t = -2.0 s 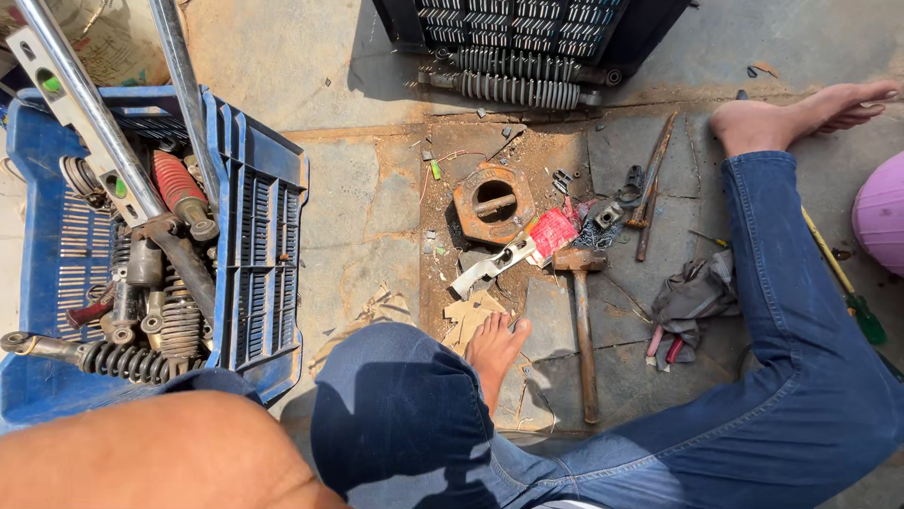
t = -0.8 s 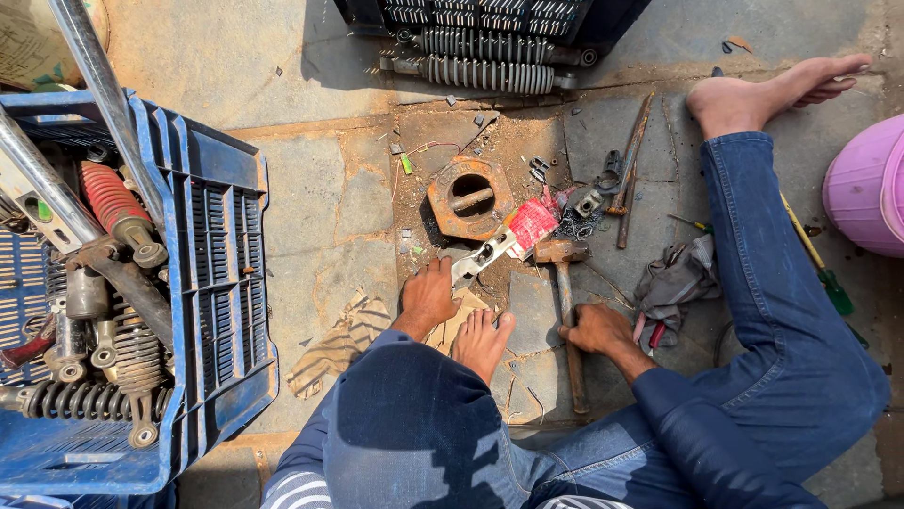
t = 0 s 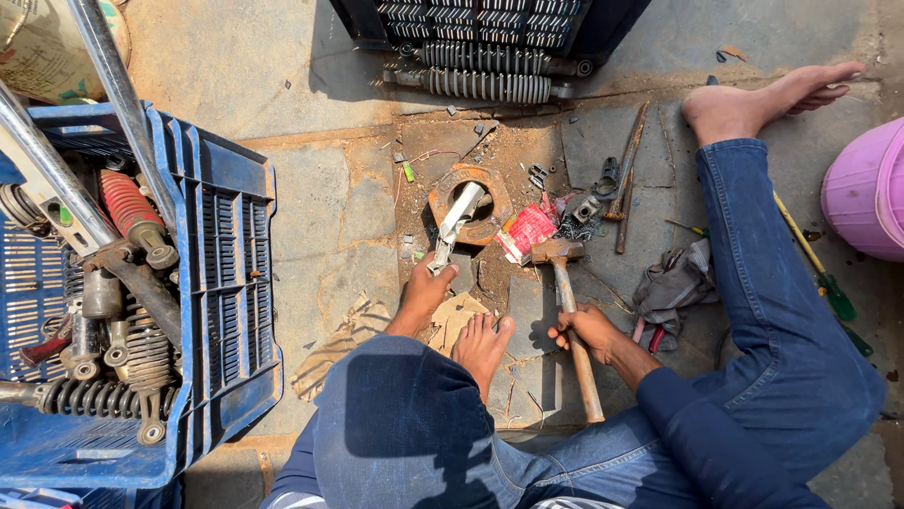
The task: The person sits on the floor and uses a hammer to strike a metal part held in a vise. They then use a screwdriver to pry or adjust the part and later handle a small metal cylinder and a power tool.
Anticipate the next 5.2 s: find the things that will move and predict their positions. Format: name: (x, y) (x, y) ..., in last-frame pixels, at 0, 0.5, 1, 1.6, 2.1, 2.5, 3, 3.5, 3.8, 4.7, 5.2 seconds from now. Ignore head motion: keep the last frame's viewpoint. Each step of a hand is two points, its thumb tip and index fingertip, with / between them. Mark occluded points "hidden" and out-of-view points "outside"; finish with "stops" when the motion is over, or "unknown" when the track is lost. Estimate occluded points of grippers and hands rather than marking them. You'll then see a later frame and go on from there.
broken white metal spirit level piece: (455, 223) (447, 221) (437, 244) (435, 236) (431, 231) (430, 242) (430, 240) (428, 241) (407, 210) (403, 190) (404, 188)
large wooden-handled hammer: (569, 308) (561, 290) (496, 253) (490, 237) (486, 240) (481, 240) (484, 245) (484, 243) (545, 279) (535, 281) (530, 280)
left hand: (457, 267)/(449, 253) (441, 260)/(418, 247) (436, 271)/(419, 261) (434, 266)/(416, 258) (424, 268)/(407, 255) (418, 280)/(405, 249) (421, 277)/(404, 248) (419, 276)/(399, 247) (399, 253)/(379, 234) (385, 234)/(371, 203) (377, 232)/(364, 203)
right hand: (558, 319)/(557, 319) (543, 308)/(552, 308) (492, 265)/(509, 260) (489, 251)/(509, 252) (485, 256)/(509, 255) (478, 252)/(504, 249) (483, 262)/(507, 254) (485, 265)/(507, 260) (543, 295)/(562, 307) (534, 297)/(550, 308) (530, 299)/(548, 310)

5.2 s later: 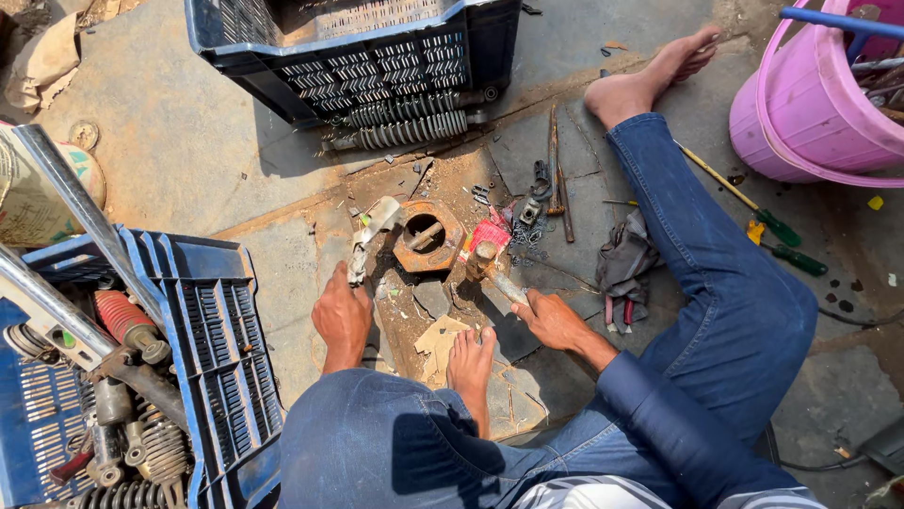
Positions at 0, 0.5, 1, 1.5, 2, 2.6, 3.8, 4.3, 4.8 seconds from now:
broken white metal spirit level piece: (370, 236) (358, 234) (348, 230) (355, 241) (383, 286) (373, 244) (409, 271) stops
large wooden-handled hammer: (508, 288) (509, 291) (507, 294) (507, 294) (513, 298) (511, 302) (446, 258) (439, 248) (449, 250)
left hand: (355, 283)/(337, 260) (352, 287)/(334, 259) (345, 280)/(329, 254) (351, 269)/(334, 259) (347, 255)/(371, 250) (405, 279)/(385, 266) (420, 296)/(398, 286) stops
right hand: (513, 306)/(535, 312) (513, 308)/(534, 313) (509, 311)/(531, 314) (509, 312)/(529, 314) (516, 312)/(538, 316) (517, 316)/(540, 319) (442, 272)/(464, 261) (440, 264)/(462, 255) (450, 269)/(472, 267)

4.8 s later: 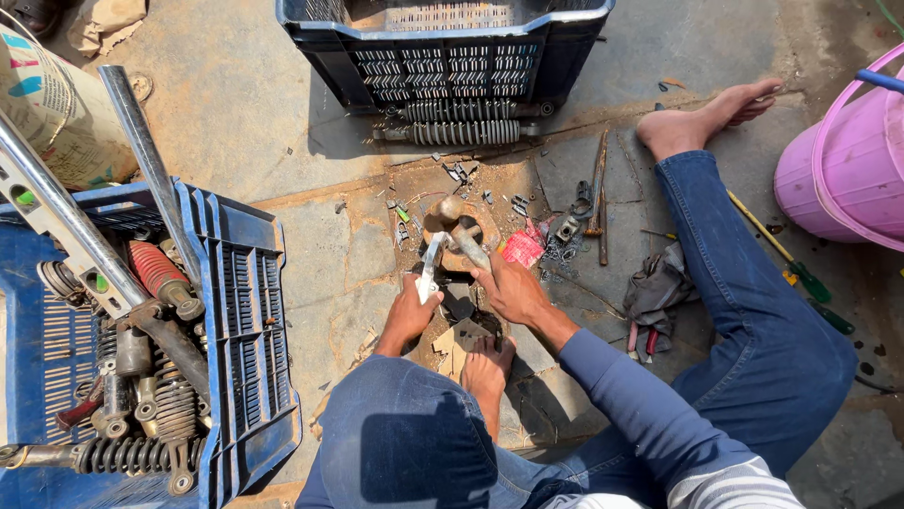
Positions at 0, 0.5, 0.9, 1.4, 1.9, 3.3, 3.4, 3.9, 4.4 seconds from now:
broken white metal spirit level piece: (431, 264) (429, 255) (425, 257) (414, 235) (403, 207) (397, 221) (383, 209) (381, 209) (400, 219)
large wooden-handled hammer: (477, 254) (547, 300) (538, 300) (528, 306) (523, 304) (519, 310) stops
left hand: (440, 294)/(418, 277) (425, 281)/(419, 285) (430, 288)/(404, 286) (416, 268)/(388, 255) (402, 227)/(380, 211) (386, 233)/(364, 241) (384, 234)/(363, 243) (398, 244)/(374, 244) (400, 247)/(373, 237)
right hand: (477, 273)/(497, 276) (542, 307)/(552, 329) (531, 308)/(545, 329) (524, 314)/(541, 333) (523, 317)/(541, 333) (521, 323)/(538, 333) stops

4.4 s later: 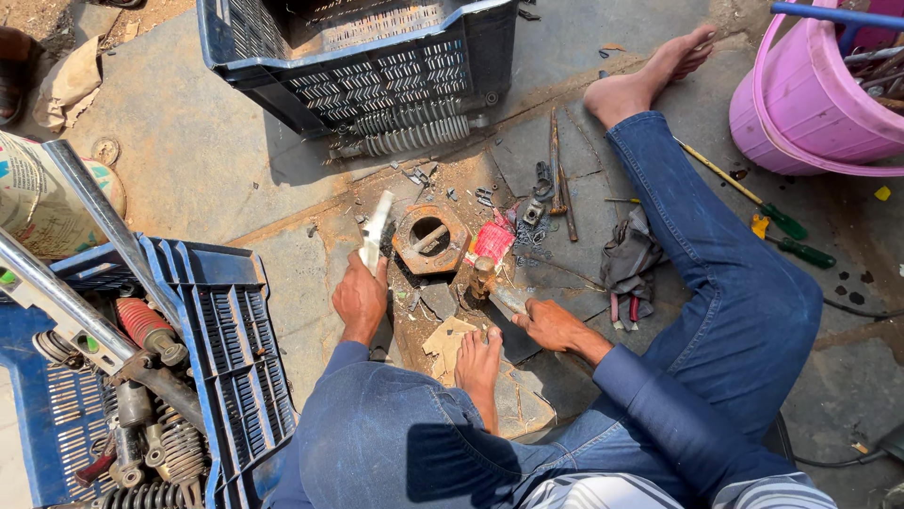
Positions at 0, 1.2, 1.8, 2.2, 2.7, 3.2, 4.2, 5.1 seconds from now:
broken white metal spirit level piece: (376, 230) (366, 233) (406, 275) (383, 271) (402, 279) (390, 278) (397, 284) (404, 283)
left hand: (381, 258)/(353, 253) (384, 266)/(367, 268) (396, 313)/(373, 297) (378, 302)/(372, 298) (381, 300)/(391, 307) (379, 292)/(384, 297) (383, 296)/(375, 292) (384, 295)/(388, 299)

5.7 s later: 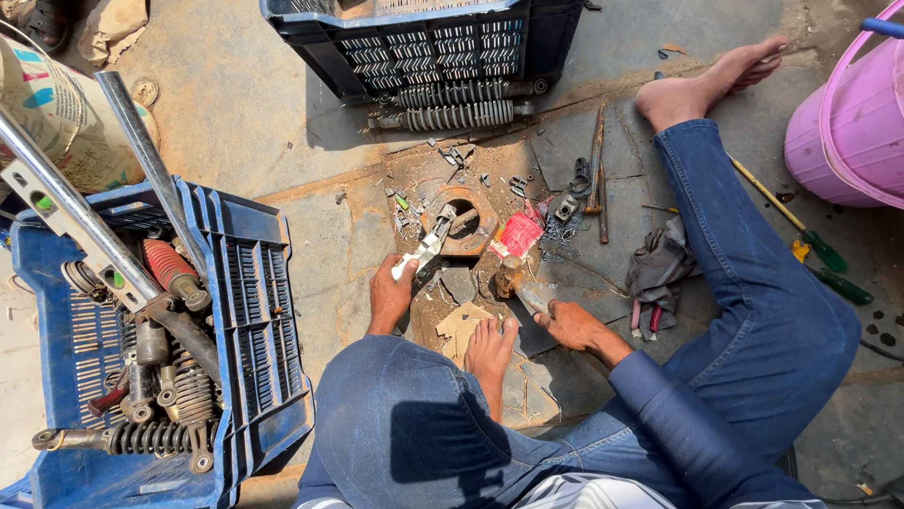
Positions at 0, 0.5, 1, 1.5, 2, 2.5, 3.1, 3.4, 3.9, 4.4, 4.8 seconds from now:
broken white metal spirit level piece: (427, 243) (446, 237) (448, 249) (441, 267) (447, 257) (449, 277) (456, 272) (455, 266) (453, 263) (451, 264) (449, 272)
large wooden-handled hammer: (531, 300) (544, 293) (544, 303) (496, 272) (495, 253) (502, 259) (499, 262) (492, 251) (512, 229) (502, 234) (496, 253)
left hand: (415, 261)/(404, 259) (430, 259)/(431, 253) (428, 264)/(440, 271) (433, 266)/(441, 274) (446, 272)/(432, 273) (451, 290)/(427, 285) (457, 287)/(439, 275) (458, 289)/(440, 282) (452, 294)/(434, 286) (447, 294)/(428, 283) (449, 299)/(428, 292)
right hand: (535, 317)/(554, 319) (551, 319)/(566, 306) (534, 317)/(542, 319) (502, 302)/(514, 280) (506, 283)/(517, 259) (523, 284)/(531, 271) (509, 277)/(529, 271) (507, 271)/(522, 265) (517, 248)/(532, 251) (510, 254)/(525, 257) (504, 270)/(523, 276)

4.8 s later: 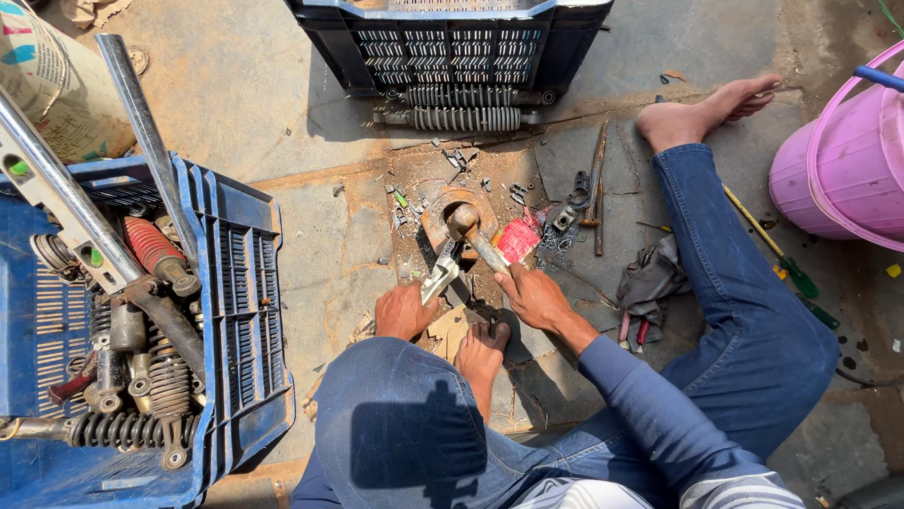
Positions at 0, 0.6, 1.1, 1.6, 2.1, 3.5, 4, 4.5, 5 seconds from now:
broken white metal spirit level piece: (439, 274) (436, 276) (432, 251) (433, 242) (376, 230) (409, 199) (414, 195) (479, 114) (506, 177)
large wooden-handled hammer: (493, 259) (487, 277) (533, 284) (555, 286) (551, 293) (559, 303) stops
gray rag: (650, 280) (650, 280) (650, 280) (650, 280) (650, 280) (659, 275) (670, 286) hidden hidden
left hand: (438, 301)/(417, 292) (441, 295)/(418, 288) (422, 289)/(404, 274) (431, 273)/(415, 255) (405, 272)/(396, 254) (397, 222)/(422, 227) (427, 240)/(435, 222) (487, 186)/(487, 167) (510, 262)/(520, 201)
right hand: (497, 276)/(514, 282) (496, 296)/(511, 296) (535, 298)/(551, 299) (558, 301)/(575, 292) (561, 308)/(577, 300) (619, 301)/(675, 303) (609, 271)/(626, 264) (609, 224)/(615, 210) (779, 301)/(783, 285)

